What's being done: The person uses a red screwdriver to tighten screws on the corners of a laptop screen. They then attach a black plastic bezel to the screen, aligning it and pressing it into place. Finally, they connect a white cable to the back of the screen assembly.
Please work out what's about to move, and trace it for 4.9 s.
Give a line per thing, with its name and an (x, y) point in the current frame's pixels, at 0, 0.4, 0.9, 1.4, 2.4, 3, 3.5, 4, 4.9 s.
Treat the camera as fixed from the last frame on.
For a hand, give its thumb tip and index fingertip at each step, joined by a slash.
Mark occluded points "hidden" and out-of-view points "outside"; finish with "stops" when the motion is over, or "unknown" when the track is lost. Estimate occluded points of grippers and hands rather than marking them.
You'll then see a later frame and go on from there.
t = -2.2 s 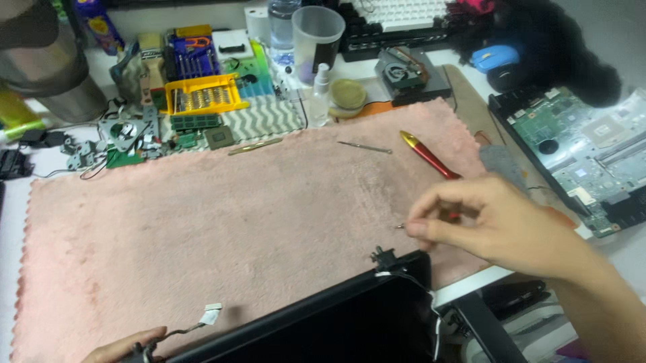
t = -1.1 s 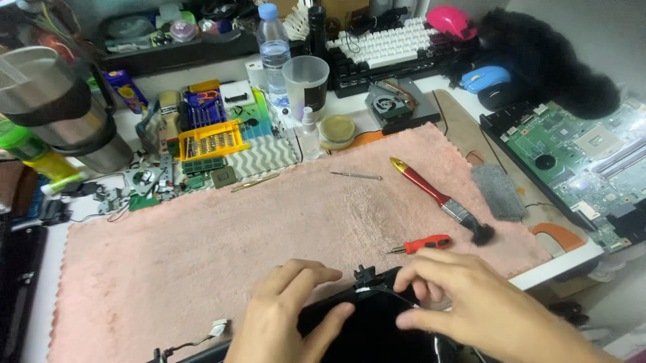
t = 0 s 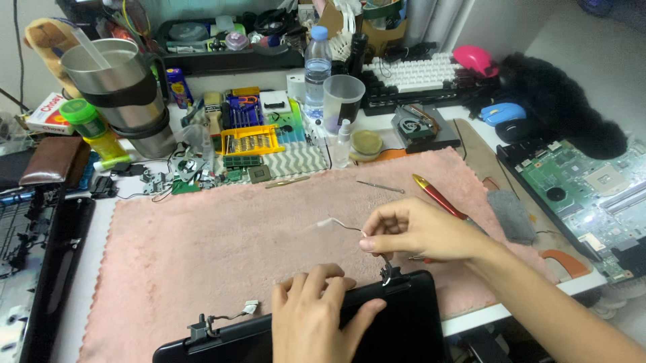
black Dell laptop screen assembly: (353, 338) (301, 346) (307, 357) outside (397, 360) (402, 351) hidden hidden hidden
white antenna cable: (338, 222) (315, 229) (323, 243) (399, 232) (355, 235) (325, 280) (321, 305) (375, 259) (362, 284)
left hand: (381, 303)/(350, 287) (391, 296)/(371, 291) (406, 321)/(395, 322) (421, 352)/(406, 353) (413, 343)/(394, 344) (440, 360)/outside unknown
right hand: (361, 249)/(366, 249) (354, 254)/(360, 247) (364, 280)/(375, 270) (411, 323)/(422, 295) (409, 315)/(413, 299) (413, 334)/(399, 318) (420, 350)/(396, 347) (431, 349)/(432, 326) (423, 348)/(399, 325)

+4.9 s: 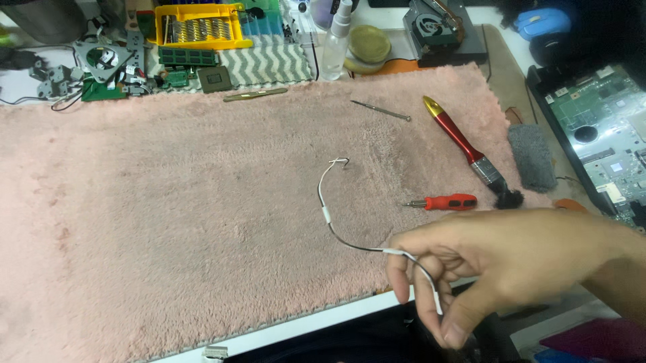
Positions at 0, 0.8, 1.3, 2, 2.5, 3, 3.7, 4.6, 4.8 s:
black Dell laptop screen assembly: hidden hidden (310, 344) (183, 200) (237, 183) (245, 177) (257, 185) (232, 185) (231, 185)
white antenna cable: (358, 247) (327, 289) (313, 309) (288, 132) (286, 179) (276, 185) stops
right hand: (441, 347)/(405, 305) (434, 307)/(407, 305) (478, 314)/(460, 309) (479, 244)/(478, 221) (397, 226)/(392, 216) (401, 254)/(383, 235) (386, 232)/(398, 247) (361, 237)/(390, 265) (360, 236)/(390, 265)

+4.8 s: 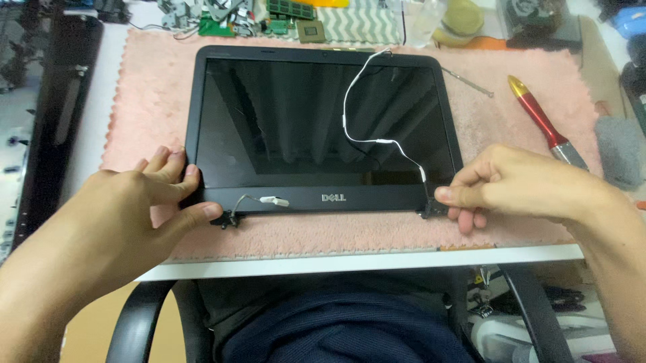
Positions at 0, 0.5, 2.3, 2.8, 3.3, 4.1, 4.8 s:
black Dell laptop screen assembly: (323, 129) (322, 128) (306, 140) (311, 129) (346, 134) (330, 119) (340, 76)
white antenna cable: (363, 141) (363, 141) (363, 141) (363, 141) (357, 132) (366, 109) (370, 67)
left hand: (210, 215)/(188, 211) (213, 214)/(192, 203) (221, 188)/(129, 222) (233, 188)/(174, 177) (187, 161)/(180, 169) (151, 151)/(167, 144) (103, 59)/(132, 53)
right hand: (432, 198)/(459, 229) (426, 185)/(466, 217) unknown

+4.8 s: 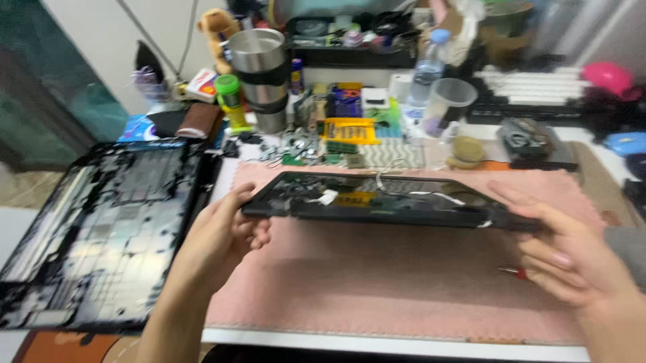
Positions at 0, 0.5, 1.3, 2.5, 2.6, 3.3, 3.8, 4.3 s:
black Dell laptop screen assembly: (384, 199) (388, 195) (383, 197) (372, 226) stops
white antenna cable: (404, 194) (404, 190) (419, 190) (395, 232) stops
left hand: (248, 192)/(256, 184) (250, 175)/(268, 168) (388, 208)/(389, 199) (399, 236)/(396, 207) (410, 234)/(398, 203) (305, 181)/(328, 248) (258, 211)/(273, 194) (257, 213)/(272, 198)
right hand: (520, 209)/(492, 182) (527, 205)/(495, 184) (519, 206)/(497, 190) (455, 221)/(429, 201) (434, 220)/(407, 199) (509, 180)/(488, 250) (495, 212)/(480, 207) (472, 221)/(463, 212)

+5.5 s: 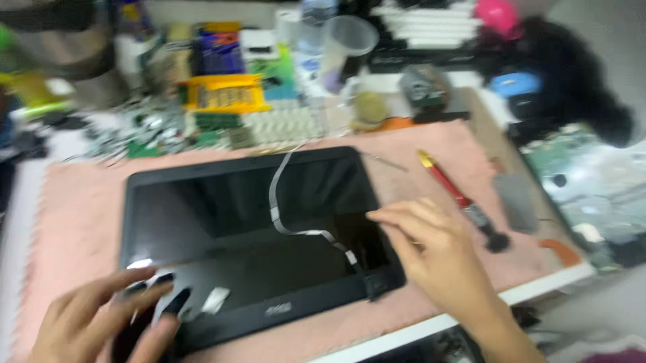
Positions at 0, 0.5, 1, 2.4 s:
round yellowish sponge pad: (369, 107) (369, 107) (351, 110) (364, 250)
right hand: (387, 224)/(372, 218) (452, 161)/(448, 148) (346, 122)/(347, 102) (396, 275)/(351, 267)

